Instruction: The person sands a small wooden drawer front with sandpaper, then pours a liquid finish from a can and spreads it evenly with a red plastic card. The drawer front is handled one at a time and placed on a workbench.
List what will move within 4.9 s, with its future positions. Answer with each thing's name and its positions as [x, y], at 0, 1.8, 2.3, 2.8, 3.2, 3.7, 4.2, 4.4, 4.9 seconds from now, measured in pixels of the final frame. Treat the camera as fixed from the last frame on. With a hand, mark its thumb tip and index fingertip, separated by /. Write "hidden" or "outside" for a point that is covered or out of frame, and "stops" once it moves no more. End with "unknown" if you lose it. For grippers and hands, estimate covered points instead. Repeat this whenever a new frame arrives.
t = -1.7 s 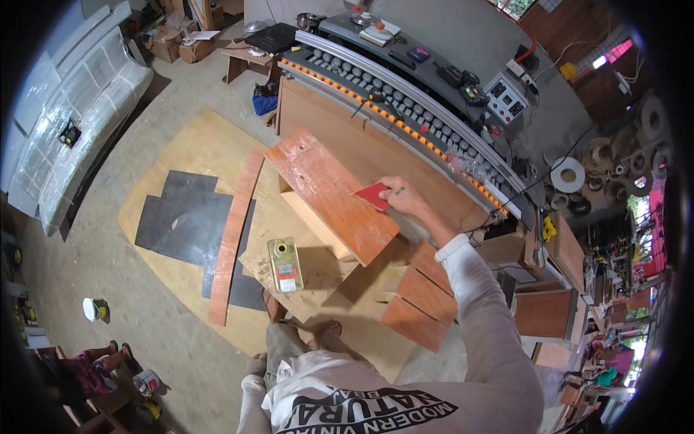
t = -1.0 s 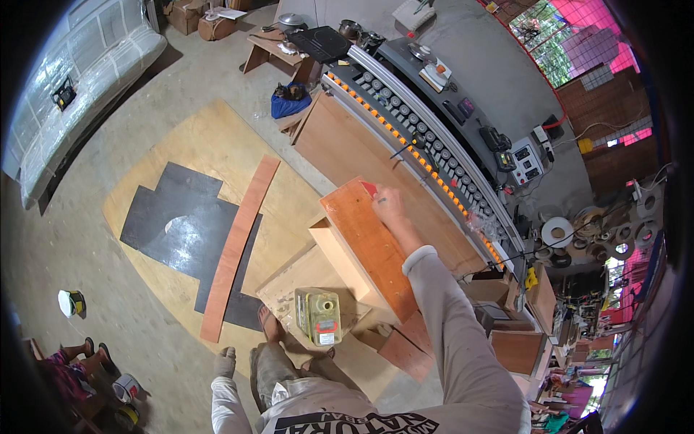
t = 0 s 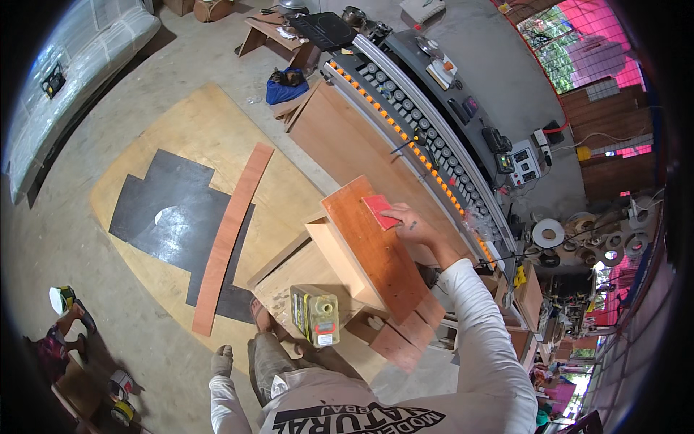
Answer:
red plastic card: [381, 210] [404, 184] [385, 202] [350, 188] [367, 261] [423, 281] [355, 186] [375, 221] [424, 302]
left hand: [228, 345]/[231, 346] [236, 366]/[238, 369] [238, 342]/[240, 343] [238, 366]/[240, 368] [251, 356]/[252, 357] [265, 372]/[268, 378] [243, 368]/[245, 369] [245, 375]/[247, 378] [271, 360]/[268, 362]
right hand: [398, 222]/[385, 214] [403, 184]/[413, 176] [395, 206]/[396, 199] [357, 190]/[357, 188] [376, 261]/[373, 261] [434, 282]/[425, 282] [367, 183]/[357, 182] [388, 219]/[380, 217] [430, 309]/[429, 304]

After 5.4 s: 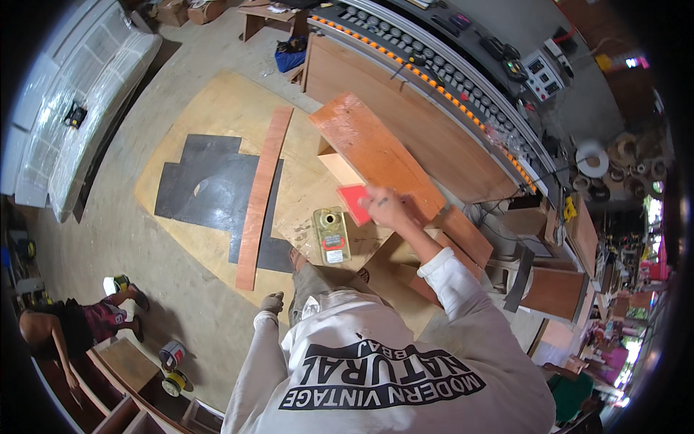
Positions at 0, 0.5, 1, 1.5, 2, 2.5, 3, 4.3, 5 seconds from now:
red plastic card: [356, 203] [369, 133] [417, 293] [340, 399] [385, 373] [449, 363] [450, 399] [494, 398] [545, 363]
rectangular yellow metal can: [332, 235] [332, 235] [326, 226] hidden hidden hidden hidden [549, 293] [554, 288]
left hand: [281, 289]/[283, 295] [304, 262]/[295, 251] [338, 241]/[315, 227] [438, 275]/[427, 253] [443, 285]/[441, 261] [442, 294]/[439, 270] [417, 327]/[407, 308] [545, 295]/[551, 278] [576, 291]/[579, 281]
right hand: [366, 199]/[367, 196] [373, 137]/[367, 135] [413, 289]/[417, 288] [344, 399]/[341, 400] [384, 375]/[382, 376] [446, 369]/[447, 365] [451, 400]/[450, 400] [495, 400]/[493, 399] [545, 367]/[544, 367]

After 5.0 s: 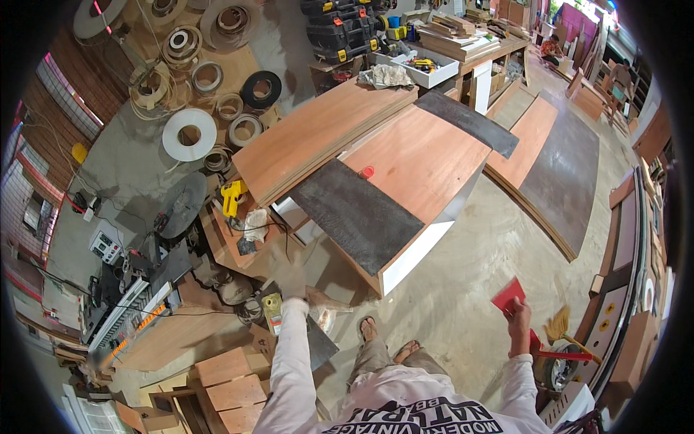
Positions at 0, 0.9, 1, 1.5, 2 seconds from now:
red plastic card: [509, 295] [496, 321] [489, 314] [468, 306] [440, 313]
small red cap: [368, 171] [316, 187] [286, 240] [267, 304] [280, 295]
left hand: [301, 252]/[278, 243] [317, 196]/[313, 190] [291, 247]/[286, 241] [271, 305]/[266, 303] [281, 293]/[273, 287]
right hand: [517, 298]/[514, 298] [502, 318]/[498, 320] [495, 314]/[493, 319] [478, 305]/[473, 304] [451, 312]/[447, 310]

